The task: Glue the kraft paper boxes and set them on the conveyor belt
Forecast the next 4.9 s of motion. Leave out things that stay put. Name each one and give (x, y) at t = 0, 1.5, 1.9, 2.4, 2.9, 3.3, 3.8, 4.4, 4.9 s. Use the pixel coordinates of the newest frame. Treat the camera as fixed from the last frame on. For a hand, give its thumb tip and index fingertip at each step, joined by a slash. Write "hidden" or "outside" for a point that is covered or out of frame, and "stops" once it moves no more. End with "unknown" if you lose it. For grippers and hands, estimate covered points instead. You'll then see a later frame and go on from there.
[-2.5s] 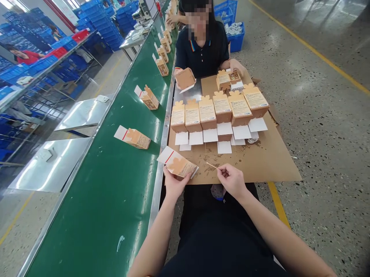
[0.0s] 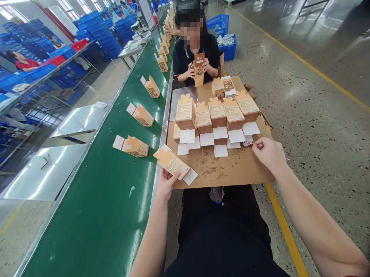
cotton glue swab: (252, 144) (228, 173) (256, 156) (253, 144) (249, 143) (229, 165) (202, 178) (216, 170) (216, 170)
kraft paper box: (173, 163) (151, 173) (129, 174) (147, 130) stops
kraft paper box: (185, 114) (185, 114) (185, 114) (185, 114) (157, 129) (170, 164) (172, 164) (182, 171) (127, 168)
left hand: (179, 171)/(171, 163) (166, 175)/(145, 171) (147, 178)/(124, 182) (166, 119)/(166, 123) (156, 139)/(160, 134) (177, 171)/(170, 164) (182, 172)/(172, 165) (191, 179)/(176, 173) (144, 167)/(125, 171)
right hand: (255, 145)/(256, 147) (234, 177)/(234, 182) (260, 160)/(261, 163) (256, 147)/(257, 149) (252, 146)/(253, 148) (235, 169)/(236, 172) (207, 181)/(207, 186) (220, 174)/(221, 179) (222, 173)/(222, 179)

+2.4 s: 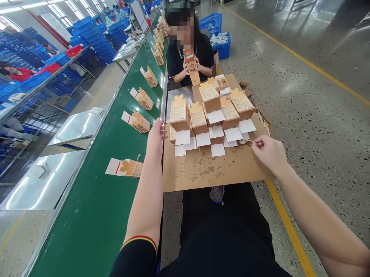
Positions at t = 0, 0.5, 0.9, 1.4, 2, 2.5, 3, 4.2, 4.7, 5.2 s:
cotton glue swab: (250, 141) (247, 140) (228, 163) (201, 179) (215, 169) (215, 169) (237, 165) (221, 171) (205, 178) (219, 175)
kraft paper box: (179, 115) (152, 132) (168, 166) (169, 167) (181, 173) (124, 173) (137, 115) stops
kraft paper box: hidden hidden hidden (166, 121) (166, 121) (166, 121) (166, 121) (170, 167) (170, 167) (183, 173)
left hand: (161, 121)/(162, 125) (153, 142)/(156, 137) (176, 173)/(169, 166) (181, 173)/(171, 167) (191, 180)/(176, 175) (143, 171)/(124, 175) (153, 144)/(151, 143) (180, 172)/(171, 168) (184, 173)/(171, 168) (195, 180)/(184, 174)
right hand: (253, 144)/(254, 146) (249, 143)/(251, 145) (234, 167)/(234, 170) (206, 181)/(207, 186) (219, 173)/(220, 178) (220, 172)/(221, 178) (242, 169)/(243, 173) (229, 174)/(229, 177) (209, 180)/(211, 186) (225, 180)/(225, 186)

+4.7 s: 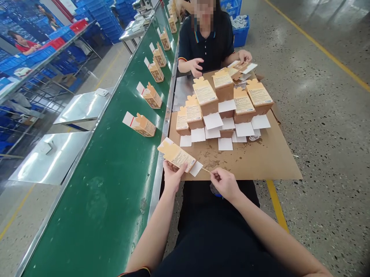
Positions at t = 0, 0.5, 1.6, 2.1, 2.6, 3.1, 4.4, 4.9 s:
cotton glue swab: (207, 171) (222, 170) (249, 161) (260, 140) (253, 148) (205, 171) (230, 165) (236, 167)
kraft paper box: (177, 156) (190, 163) (142, 103) stops
kraft paper box: (182, 122) (182, 122) (182, 121) (164, 147) (175, 156) (176, 156) (132, 146) (132, 146)
kraft paper box: hidden hidden hidden (180, 115) (180, 115) (180, 115) (180, 115) (172, 123)
left hand: (187, 164)/(174, 157) (197, 172)/(187, 165) (177, 125)/(177, 126) (166, 152)/(164, 145) (181, 161)/(175, 155) (185, 162)/(174, 155) (155, 156)/(146, 154) (171, 128)/(170, 130)
right hand: (212, 173)/(213, 179) (228, 175)/(227, 180) (255, 167)/(255, 170) (263, 145)/(265, 149) (255, 153)/(256, 157) (210, 174)/(211, 179) (236, 169)/(236, 173) (242, 171)/(242, 175)

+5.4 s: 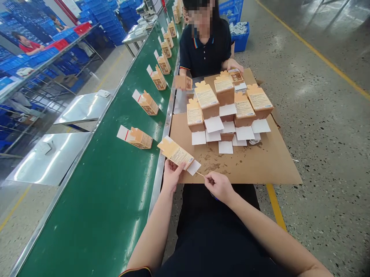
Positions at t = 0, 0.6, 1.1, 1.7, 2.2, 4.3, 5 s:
cotton glue swab: (201, 175) (216, 165) (220, 164) (242, 169) (248, 172) (220, 174) (232, 168)
kraft paper box: (176, 154) (184, 160) (188, 161) (129, 153) stops
kraft paper box: (184, 82) (184, 82) (184, 82) (184, 82) (180, 111) (187, 166) (164, 156)
left hand: (185, 162)/(177, 157) (194, 170)/(178, 160) (194, 171)/(179, 163) (147, 174)/(134, 176) (179, 113)/(175, 113) (196, 172)/(179, 164) unknown
right hand: (206, 178)/(206, 183) (221, 169)/(222, 173) (225, 168)/(226, 173) (248, 173)/(248, 176) (256, 176)/(255, 181) (226, 178)/(228, 187) (238, 172)/(238, 181)

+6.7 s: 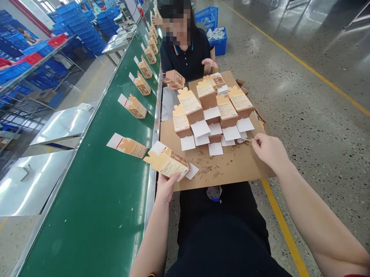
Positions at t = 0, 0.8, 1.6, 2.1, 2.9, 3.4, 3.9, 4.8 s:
cotton glue swab: (248, 140) (207, 174) (222, 171) (233, 165) (240, 170) (203, 177) (202, 173) (218, 173)
kraft paper box: (169, 163) (181, 163) (128, 171) (139, 106) stops
kraft paper box: (175, 79) (175, 79) (175, 79) (175, 79) (159, 162) (169, 168) (173, 166) (139, 170)
left hand: (180, 171)/(171, 161) (193, 172)/(179, 162) (150, 167)/(127, 167) (143, 166)/(135, 166) (157, 164)/(154, 159) (175, 171)/(163, 159) (182, 171)/(166, 163) (158, 170)/(140, 168)
right hand: (252, 141)/(255, 147) (213, 177)/(216, 186) (228, 174)/(230, 183) (238, 168)/(241, 178) (247, 174)/(249, 184) (212, 180)/(214, 189) (208, 177)/(210, 185) (225, 178)/(227, 188)

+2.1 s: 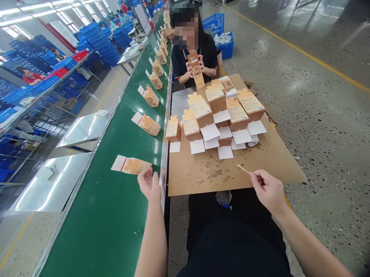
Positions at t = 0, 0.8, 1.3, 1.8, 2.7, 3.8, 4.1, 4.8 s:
cotton glue swab: (244, 169) (251, 175) (212, 180) (210, 177) (228, 177) (259, 163) (257, 145) (240, 165)
kraft paper box: (173, 129) (170, 165) (178, 170) (182, 168) (149, 172) (134, 157) stops
kraft paper box: hidden hidden (180, 125) (180, 125) (180, 125) (177, 125) (162, 158) (192, 166)
left hand: (153, 169)/(145, 168) (166, 166)/(163, 162) (184, 173)/(172, 162) (190, 174)/(174, 166) (167, 173)/(150, 170) (178, 128)/(177, 132) (167, 163)/(163, 156) (200, 175)/(188, 166)
right hand: (249, 173)/(253, 183) (260, 179)/(262, 189) (221, 185)/(223, 194) (216, 181)/(219, 190) (235, 182)/(238, 193) (267, 168)/(269, 179) (260, 147)/(267, 154) (247, 168)/(251, 177)

